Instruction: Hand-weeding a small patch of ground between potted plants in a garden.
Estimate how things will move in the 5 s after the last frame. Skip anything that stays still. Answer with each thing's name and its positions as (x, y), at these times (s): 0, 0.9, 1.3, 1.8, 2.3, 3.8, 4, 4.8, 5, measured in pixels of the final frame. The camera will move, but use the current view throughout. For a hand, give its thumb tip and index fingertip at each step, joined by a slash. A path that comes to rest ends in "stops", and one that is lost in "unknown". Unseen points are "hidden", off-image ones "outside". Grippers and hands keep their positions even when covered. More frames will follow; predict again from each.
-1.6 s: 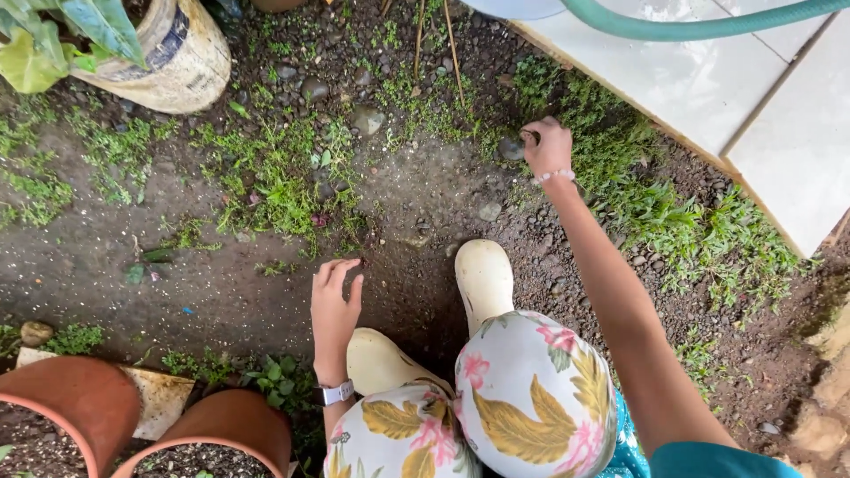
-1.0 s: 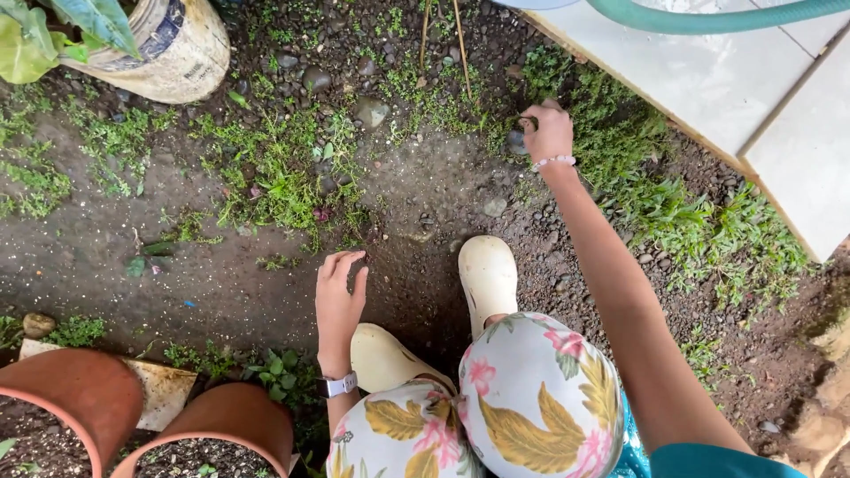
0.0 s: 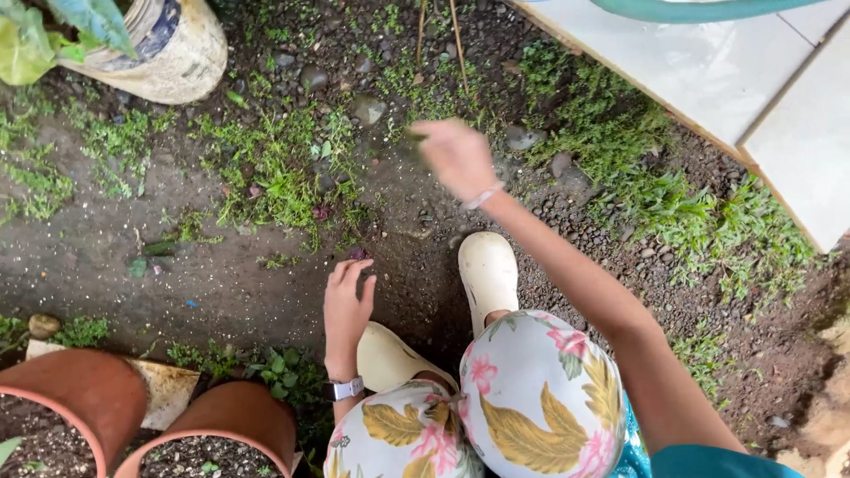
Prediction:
left hand: (371, 279)/(372, 265) (372, 270)/(371, 254) (364, 272)/(365, 260) (364, 267)/(364, 251) (365, 269)/(366, 255) (410, 68)/(430, 52) (292, 141)/(264, 111) (555, 164)/(561, 154) (555, 154)/(560, 152)
right hand: (418, 142)/(413, 135) (520, 97)/(524, 70) (529, 98)/(521, 96) (527, 67)/(535, 40) (570, 58)/(565, 55) (562, 141)/(560, 132) (450, 179)/(445, 148) (611, 158)/(611, 143) (619, 153)/(611, 146)

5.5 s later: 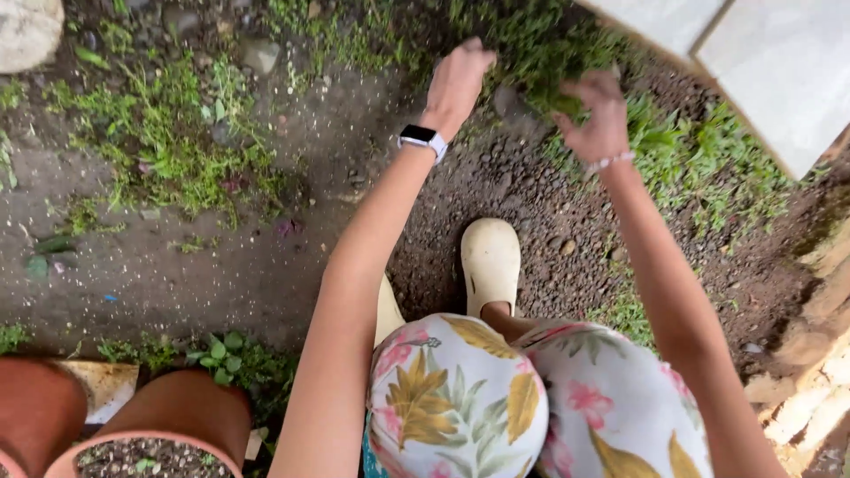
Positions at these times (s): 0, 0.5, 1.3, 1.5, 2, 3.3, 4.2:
small green weed tuft: hidden hidden hidden hidden (539, 91) (550, 99) (333, 134)
left hand: (489, 63)/(476, 81) (496, 72)/(498, 67) (483, 76)/(480, 70) (475, 88)/(489, 66) (477, 74)/(474, 68) (445, 185)/(445, 161) (456, 229)/(460, 212)
right hand: (555, 110)/(561, 91) (539, 66)/(540, 55) (508, 76)/(503, 69) (519, 77)/(511, 75) (531, 89)/(522, 79) (550, 100)/(547, 97) (539, 115)/(570, 70)

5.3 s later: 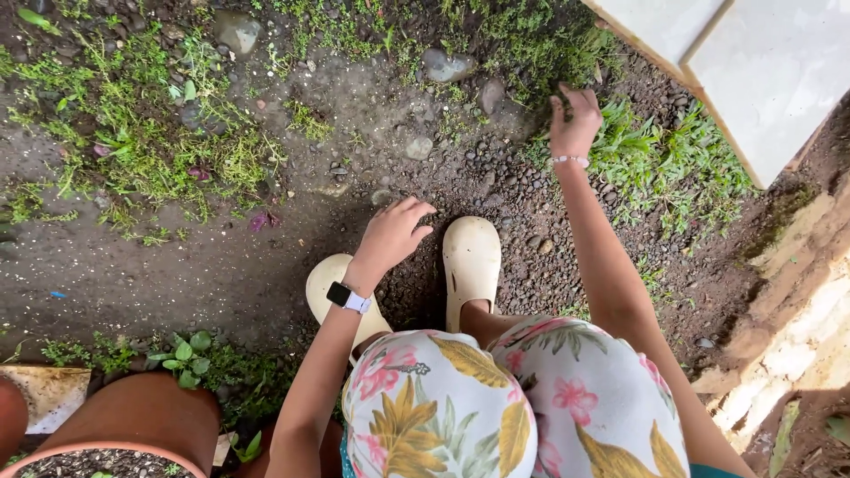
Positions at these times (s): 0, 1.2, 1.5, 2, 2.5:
small green weed tuft: (566, 101) (352, 148) stops
left hand: (428, 227)/(432, 211) (438, 246)/(442, 233) (426, 237)/(431, 224) stops
right hand: (556, 97)/(560, 84) (571, 66)/(577, 43) (584, 76)/(570, 87) (567, 74)/(570, 54) (480, 115)/(467, 114)

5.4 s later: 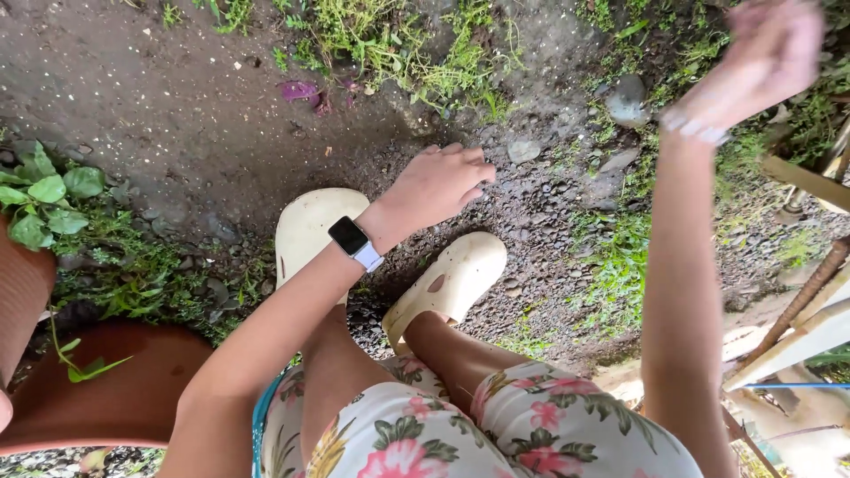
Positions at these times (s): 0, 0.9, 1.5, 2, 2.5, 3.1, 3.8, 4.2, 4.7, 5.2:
left hand: (478, 193)/(483, 187) (520, 156)/(530, 149) (519, 175)/(528, 164) (517, 169)/(527, 161) (515, 171)/(526, 159) (509, 173)/(523, 163) (516, 171)/(527, 160) (513, 169)/(523, 158) (523, 168)/(531, 157) (521, 184)/(527, 172)

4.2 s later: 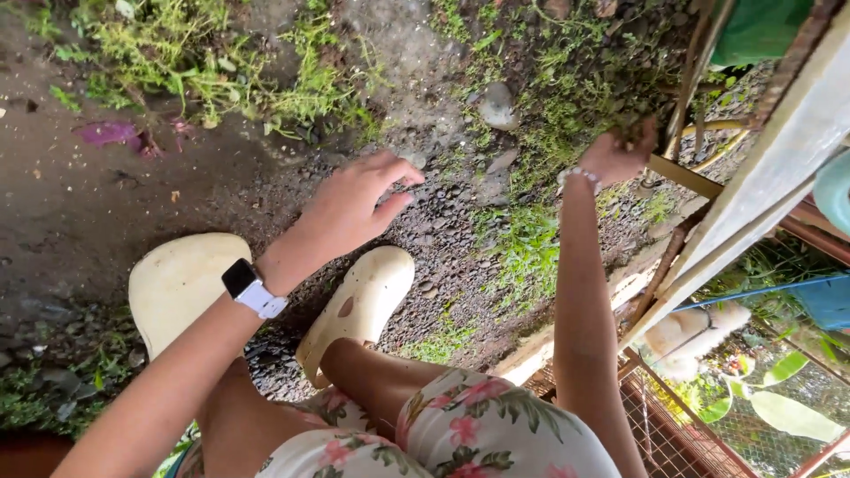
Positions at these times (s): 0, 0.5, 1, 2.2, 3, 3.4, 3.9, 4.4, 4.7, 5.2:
thin green weed sprig: hidden hidden hidden (571, 119) (540, 179) (493, 107) hidden hidden hidden hidden
small dry tan leaf: hidden hidden hidden (654, 152) (654, 152) (654, 152) (654, 152) (597, 92) (568, 61) (537, 43)
left hand: (407, 196)/(416, 182) (417, 195)/(424, 181) (416, 214)/(421, 198) (404, 80)/(418, 69) (548, 74)/(563, 72) outside (554, 144)/(567, 115) (514, 66)/(520, 65) (531, 59)/(535, 58) (338, 225)/(325, 174)
right hand: (621, 121)/(646, 114) (611, 107)/(619, 92) (561, 104)/(590, 82) (566, 100)/(601, 85) (542, 177)/(544, 172) (517, 149)/(521, 133) (583, 101)/(586, 88) (573, 41)/(587, 14) (590, 69)/(587, 64) (525, 111)/(542, 92)

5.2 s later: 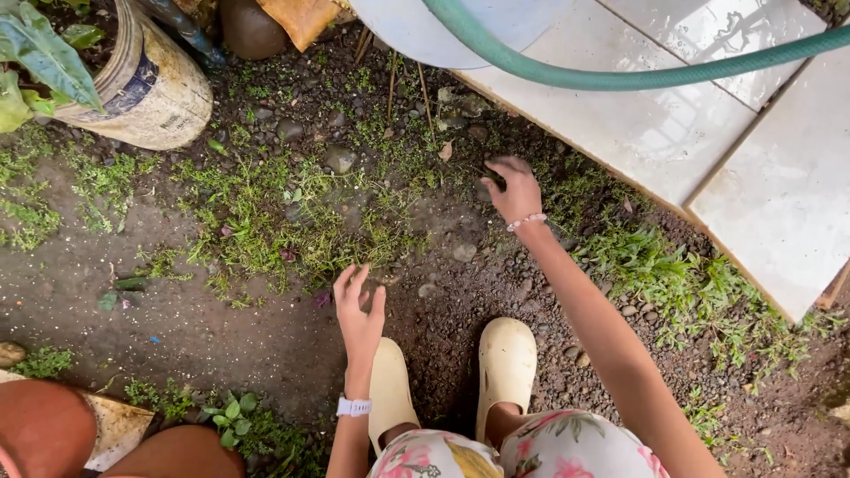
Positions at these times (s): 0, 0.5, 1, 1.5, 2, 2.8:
green weed clump with soil: hidden hidden hidden (570, 217) (579, 208) (401, 198)
left hand: (382, 286)/(368, 265) (418, 266)/(420, 254) (465, 256)/(471, 245) (527, 195)/(533, 188) (537, 185)/(550, 165) (363, 179)/(362, 162)
right hand: (484, 181)/(484, 166) (414, 220)/(401, 217) (568, 200)/(572, 177) (571, 216)/(569, 205) (575, 197)/(573, 194) (456, 225)/(445, 196)

